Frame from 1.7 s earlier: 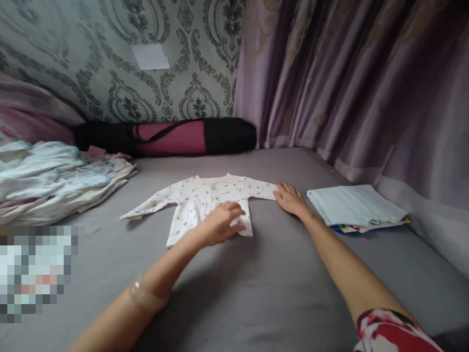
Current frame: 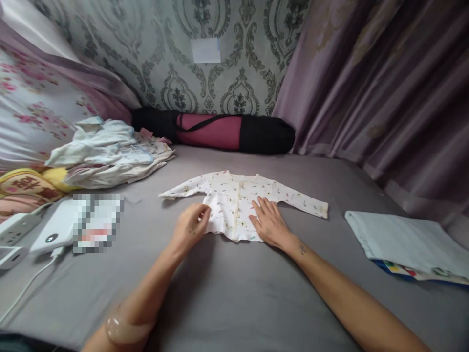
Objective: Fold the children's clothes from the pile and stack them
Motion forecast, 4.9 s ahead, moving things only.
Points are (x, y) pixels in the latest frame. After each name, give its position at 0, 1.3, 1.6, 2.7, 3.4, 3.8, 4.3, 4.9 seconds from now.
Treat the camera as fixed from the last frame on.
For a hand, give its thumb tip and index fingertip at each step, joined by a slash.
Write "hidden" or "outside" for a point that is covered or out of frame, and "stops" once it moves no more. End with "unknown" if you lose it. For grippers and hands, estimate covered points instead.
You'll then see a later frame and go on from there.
left hand: (210, 212)/(212, 216) (193, 224)/(192, 222) (195, 224)/(194, 224) (184, 180)/(184, 182) (193, 185)/(194, 185) (182, 184)/(178, 183) (171, 172)/(170, 174) (162, 180)/(162, 178)
right hand: (251, 217)/(253, 202) (237, 215)/(238, 200) (210, 203)/(219, 188) (208, 190)/(205, 197) (217, 179)/(216, 172) (217, 179)/(216, 172) (211, 178)/(214, 174) (207, 180)/(213, 171)

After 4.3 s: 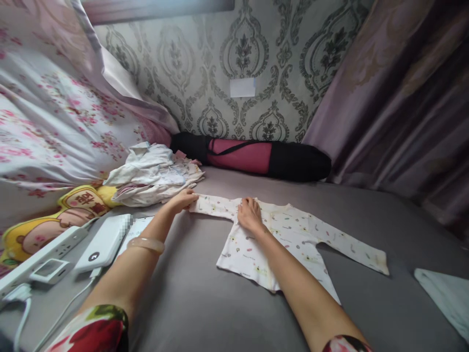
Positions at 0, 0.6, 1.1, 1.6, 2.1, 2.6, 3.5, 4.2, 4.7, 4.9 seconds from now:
left hand: (201, 197)/(199, 198) (192, 204)/(191, 201) (244, 201)/(244, 200) (222, 209)/(218, 200) (201, 206)/(199, 198) (235, 208)/(233, 200) (262, 222)/(260, 214) (259, 253)/(255, 234) (260, 267)/(253, 241) (268, 280)/(266, 253)
right hand: (240, 206)/(241, 201) (235, 207)/(240, 198) (236, 213)/(241, 199) (236, 207)/(241, 198) (235, 207)/(244, 198) (281, 218)/(286, 209) (275, 223)/(279, 212) (266, 254)/(270, 234) (271, 270)/(272, 245) (296, 269)/(299, 247)

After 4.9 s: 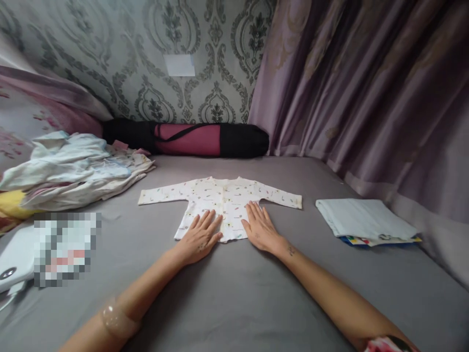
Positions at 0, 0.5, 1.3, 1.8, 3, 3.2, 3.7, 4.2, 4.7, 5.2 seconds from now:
white patterned baby shirt: (223, 207) (223, 207) (223, 207) (224, 206) (232, 204) (234, 203) (230, 205) (227, 207) stops
left hand: (221, 233)/(221, 216) (232, 214)/(231, 215) (256, 217)/(252, 205) (256, 216)/(254, 207) (260, 202)/(258, 182) (259, 203)/(257, 183) (227, 177)/(225, 178) (220, 180)/(218, 178) (218, 184)/(221, 181) (215, 188)/(218, 182)
right hand: (242, 220)/(246, 204) (261, 196)/(256, 193) (296, 189)/(294, 191) (293, 194)/(295, 193) unknown

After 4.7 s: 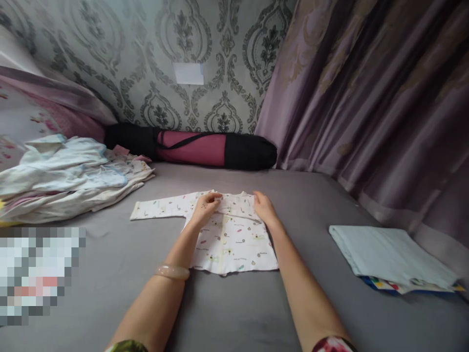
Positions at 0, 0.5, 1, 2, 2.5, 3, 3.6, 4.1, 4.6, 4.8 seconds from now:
left hand: (220, 202)/(223, 197) (215, 205)/(219, 197) (215, 207)/(219, 201) (193, 212)/(197, 205) (181, 209)/(186, 203) (182, 211)/(186, 205) (173, 213)/(179, 205) (176, 212)/(178, 208) (150, 208)/(151, 204) (140, 210)/(132, 208)
right hand: (256, 197)/(252, 192) (246, 205)/(253, 197) (245, 206)/(254, 198) (226, 204)/(232, 194) unknown

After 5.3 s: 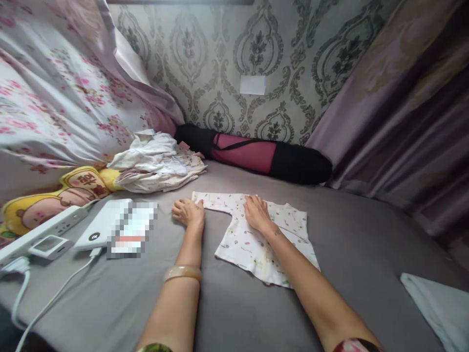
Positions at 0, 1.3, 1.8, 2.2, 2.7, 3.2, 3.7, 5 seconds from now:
left hand: (201, 201)/(192, 202) (253, 191)/(253, 191) (243, 217)/(245, 198) (243, 219)/(248, 207) (252, 214)/(252, 206) (247, 216)/(251, 210) (231, 204)/(236, 200) (244, 216)/(251, 211)
right hand: (246, 205)/(244, 199) (272, 198)/(259, 204) (276, 208)/(273, 205) (283, 213)/(281, 209) (269, 213)/(270, 203) (261, 214)/(262, 205) (238, 205)/(243, 195) (274, 209)/(277, 200)

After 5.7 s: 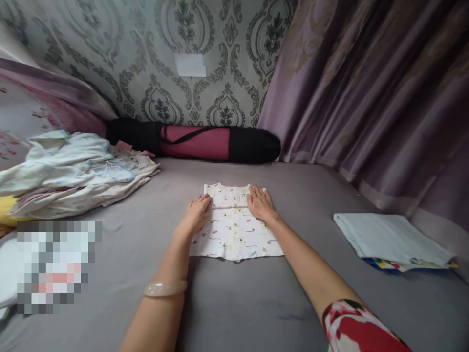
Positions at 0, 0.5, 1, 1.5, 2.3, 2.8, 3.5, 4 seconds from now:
white patterned baby shirt: (235, 220) (235, 220) (235, 220) (235, 220) (236, 219) (236, 219) (236, 201) (234, 198)
left hand: (209, 204)/(214, 199) (214, 207)/(212, 198) (218, 216)/(217, 203) (219, 270)/(230, 260) (196, 252)/(206, 253) (190, 246)/(208, 243) (212, 195)/(211, 193) (209, 181)/(202, 185)
right hand: (249, 194)/(251, 186) (251, 200)/(251, 189) (250, 256)/(242, 236) (283, 265)/(271, 261) (289, 251)/(274, 248) (284, 243)/(275, 244) (270, 196)/(268, 195) (267, 189)/(266, 186)

